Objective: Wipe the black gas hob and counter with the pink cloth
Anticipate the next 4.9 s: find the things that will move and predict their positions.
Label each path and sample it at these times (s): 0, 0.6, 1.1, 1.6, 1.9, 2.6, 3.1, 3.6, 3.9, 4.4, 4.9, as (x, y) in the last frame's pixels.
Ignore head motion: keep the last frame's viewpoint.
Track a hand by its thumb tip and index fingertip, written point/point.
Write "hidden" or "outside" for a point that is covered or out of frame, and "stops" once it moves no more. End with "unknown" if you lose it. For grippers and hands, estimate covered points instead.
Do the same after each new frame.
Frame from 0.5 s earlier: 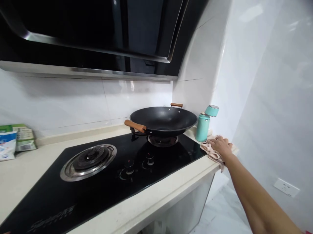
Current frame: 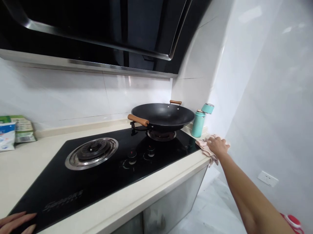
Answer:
pink cloth: (210, 148) (154, 189) outside (96, 204) outside outside (61, 230) outside hidden outside outside
right hand: (209, 140)/(209, 141) (150, 180)/(154, 177) outside (83, 190)/(91, 184) outside (80, 194)/(88, 189) (109, 193)/(113, 193) (112, 197)/(114, 190) (112, 228)/(116, 204) outside/(114, 213) outside/(112, 214)

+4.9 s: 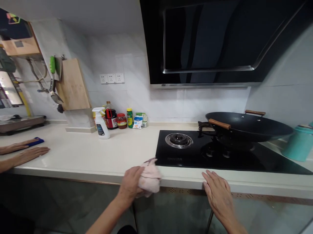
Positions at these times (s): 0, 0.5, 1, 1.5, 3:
pink cloth: (148, 178) (119, 173) (177, 182) (177, 187) (195, 186)
left hand: (144, 184)/(143, 169) (116, 179)/(119, 166) (178, 180)/(180, 171) (171, 184)/(174, 177) (192, 196)/(195, 178)
right hand: (206, 184)/(202, 174) (206, 183)/(203, 174) (209, 187)/(204, 175) (210, 189)/(205, 178) (194, 196)/(195, 176)

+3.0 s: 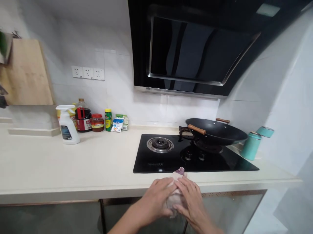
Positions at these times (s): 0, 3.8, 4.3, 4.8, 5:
pink cloth: (175, 192) (161, 197) (202, 197) (262, 194) (234, 198)
right hand: (173, 203)/(175, 182) (161, 195)/(160, 190) (205, 194)/(205, 193) (257, 189)/(263, 188) (232, 194)/(234, 192)

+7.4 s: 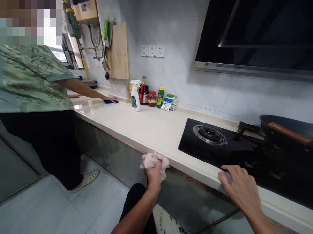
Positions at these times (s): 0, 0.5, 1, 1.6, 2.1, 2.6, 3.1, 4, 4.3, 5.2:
pink cloth: (141, 160) (149, 167) (158, 175) (160, 143) (151, 133) (173, 119) (188, 123) (185, 146) (174, 135) (182, 123)
right hand: (223, 174)/(222, 169) (226, 175)/(224, 170) (225, 174)/(223, 169) (224, 173)/(221, 169) (220, 172)/(220, 163) unknown

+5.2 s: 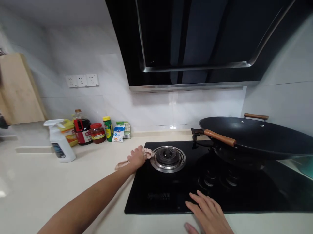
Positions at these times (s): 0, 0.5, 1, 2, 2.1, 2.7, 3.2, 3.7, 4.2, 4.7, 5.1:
pink cloth: (138, 157) (153, 142) (183, 145) (173, 184) (167, 185) (143, 194) (163, 210) (154, 214) outside outside outside
left hand: (145, 154)/(143, 149) (162, 140)/(159, 138) (194, 150)/(192, 144) (184, 204)/(177, 189) (173, 200)/(170, 187) (146, 208)/(149, 190) (157, 233)/(162, 207) (134, 231)/(134, 194) outside outside outside

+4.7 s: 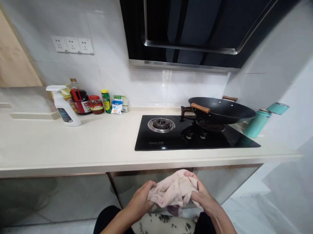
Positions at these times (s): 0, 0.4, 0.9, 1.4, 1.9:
pink cloth: (174, 191) (179, 199) (176, 183) (171, 188) (165, 200)
left hand: (150, 204)/(157, 189) (172, 209)/(173, 199) (147, 182)/(149, 185) (151, 192)/(148, 185) (138, 170)/(139, 172)
right hand: (189, 195)/(185, 177) (186, 171)/(183, 168) (193, 156)/(186, 155) (203, 162)/(196, 160) (200, 185)/(195, 181)

